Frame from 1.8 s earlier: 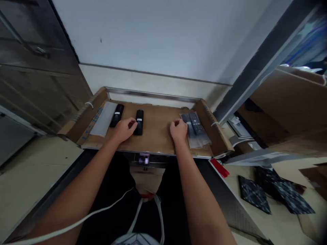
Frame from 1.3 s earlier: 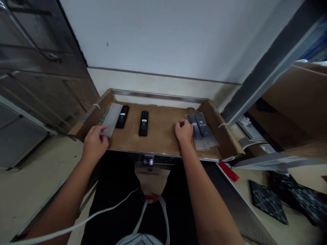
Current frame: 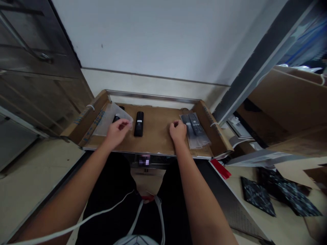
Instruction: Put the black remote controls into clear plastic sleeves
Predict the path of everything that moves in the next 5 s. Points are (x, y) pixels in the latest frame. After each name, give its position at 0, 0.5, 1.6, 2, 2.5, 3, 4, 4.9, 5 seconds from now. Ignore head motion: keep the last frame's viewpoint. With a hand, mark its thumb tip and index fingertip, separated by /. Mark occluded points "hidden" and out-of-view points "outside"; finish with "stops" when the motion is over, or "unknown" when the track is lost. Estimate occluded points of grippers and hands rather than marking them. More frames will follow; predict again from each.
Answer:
black remote control: (139, 123) (138, 123) (159, 121) stops
clear plastic sleeve: (122, 114) (121, 114) (132, 112) (132, 110) (136, 110) (137, 110) (140, 112) (147, 113) (147, 115)
left hand: (132, 125)/(130, 125) (133, 123)/(132, 126) (148, 116)/(148, 116) (148, 116)/(147, 115) (148, 117)/(149, 117) (149, 119)/(151, 119) (151, 122)/(154, 122) (157, 128)/(161, 128) (157, 128)/(161, 129)
right hand: (173, 124)/(173, 123) (140, 122)/(149, 123) (160, 126)/(162, 120) (159, 128)/(164, 123) (158, 129)/(162, 122) (158, 128)/(163, 122) (157, 130)/(161, 119) (159, 130)/(164, 127) (160, 129)/(165, 127)

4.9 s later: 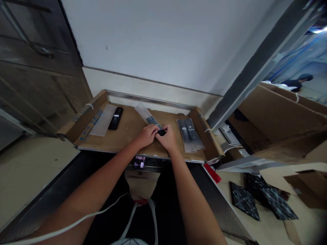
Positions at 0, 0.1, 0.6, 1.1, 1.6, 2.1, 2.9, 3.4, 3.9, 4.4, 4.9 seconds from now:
black remote control: (156, 125) (156, 125) (153, 130) (153, 128) (152, 122) (149, 119) (149, 120) (148, 120) (161, 121) (177, 127) (177, 127)
clear plastic sleeve: (146, 116) (147, 117) (151, 118) (152, 117) (151, 120) (150, 121) (150, 123) (149, 122) (162, 124) (178, 131) (179, 132)
left hand: (156, 131)/(159, 131) (156, 131)/(159, 132) (150, 129)/(154, 128) (148, 130)/(150, 131) (148, 131)/(151, 131) (151, 134)/(154, 134) (147, 129)/(149, 129) (140, 124)/(142, 123) stops
right hand: (157, 133)/(162, 130) (158, 132)/(163, 130) (154, 143)/(157, 133) (153, 141)/(156, 130) (154, 134)/(157, 132) (155, 131)/(158, 131) (160, 138)/(160, 136) (149, 127)/(151, 122) (160, 121)/(159, 123) (181, 148)/(185, 142) (168, 130)/(169, 125)

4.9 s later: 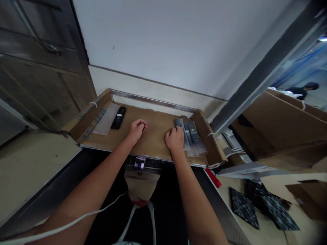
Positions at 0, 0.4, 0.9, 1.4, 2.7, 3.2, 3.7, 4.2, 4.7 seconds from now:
black remote control: (119, 117) (119, 117) (119, 117) (119, 117) (142, 129) (150, 127) (168, 130) (163, 128) (157, 129)
clear plastic sleeve: (106, 119) (106, 119) (106, 119) (109, 116) (133, 113) (143, 116) (142, 117) (134, 117) (130, 114)
left hand: (144, 126)/(146, 125) (144, 127)/(146, 126) (146, 130)/(148, 129) (103, 131)/(108, 130) (122, 117)/(123, 116) (136, 121)/(136, 120) (145, 129)/(146, 129) (148, 126)/(148, 124) (146, 120)/(147, 121)
right hand: (170, 132)/(172, 128) (169, 133)/(169, 129) (167, 134)/(164, 132) (164, 133)/(163, 132) (135, 127)/(144, 121) (150, 134)/(154, 133) (163, 131)/(168, 134) (161, 131)/(166, 135) (158, 135)/(161, 132)

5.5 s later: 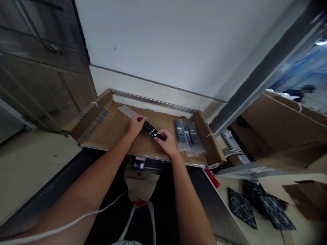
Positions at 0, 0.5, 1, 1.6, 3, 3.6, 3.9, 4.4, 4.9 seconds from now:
clear plastic sleeve: (130, 114) (133, 114) stops
left hand: (146, 117)/(145, 119) (147, 119)/(147, 119) (145, 121)/(146, 120) (144, 123)/(149, 123) (147, 126)/(149, 127) (143, 124)/(145, 121) (143, 123)/(145, 119) (144, 128)/(151, 122) (144, 127)/(151, 122)
right hand: (155, 138)/(158, 135) (158, 135)/(161, 133) (160, 134)/(163, 132) (160, 134)/(160, 130) (161, 133)/(162, 130) (158, 135)/(159, 132) (159, 135)/(159, 132) (158, 136)/(158, 133) (160, 134)/(159, 133)

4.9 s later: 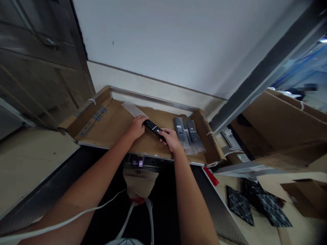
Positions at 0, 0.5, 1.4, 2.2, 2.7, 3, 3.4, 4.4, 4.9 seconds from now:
black remote control: (154, 129) (155, 129) (155, 128) (153, 127) (153, 127) (154, 126) (155, 125) (152, 121) (148, 120)
clear plastic sleeve: (134, 111) (130, 113) (141, 114) (144, 120) (146, 120) (148, 120) (151, 118) (150, 119) (149, 122)
left hand: (142, 125)/(150, 120) (143, 125)/(150, 121) (153, 130)/(160, 127) (154, 135)/(160, 132) (155, 134)/(156, 135) (157, 134)/(158, 134) (153, 127)/(153, 128) (154, 130)/(155, 130) (158, 135)/(157, 136)
right hand: (159, 132)/(158, 131) (157, 132)/(157, 130) (159, 131)/(158, 124) (160, 130)/(160, 133) (161, 130)/(163, 131) (163, 129)/(165, 132) (157, 135)/(161, 129) (158, 131)/(161, 129) (156, 133)/(156, 129)

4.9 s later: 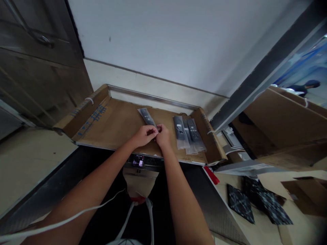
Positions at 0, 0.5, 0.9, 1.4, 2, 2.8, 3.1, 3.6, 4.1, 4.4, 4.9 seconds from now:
clear plastic sleeve: (148, 120) (148, 121) (147, 120) (147, 120) (146, 121) (152, 129) stops
left hand: (157, 134)/(157, 135) (155, 129)/(156, 128) (153, 129)/(155, 130) (151, 126)/(152, 127) (152, 130)/(157, 129) (152, 141)/(154, 142) (149, 138)/(156, 135) (144, 129)/(147, 130) stops
right hand: (156, 132)/(156, 128) (158, 134)/(156, 129) (158, 132)/(156, 134) (158, 133)/(158, 135) (158, 130)/(159, 134) (166, 143)/(166, 145) (173, 143)/(171, 140) (158, 144)/(159, 143) (159, 146)/(163, 149) (161, 146)/(161, 147) (161, 149)/(162, 148)

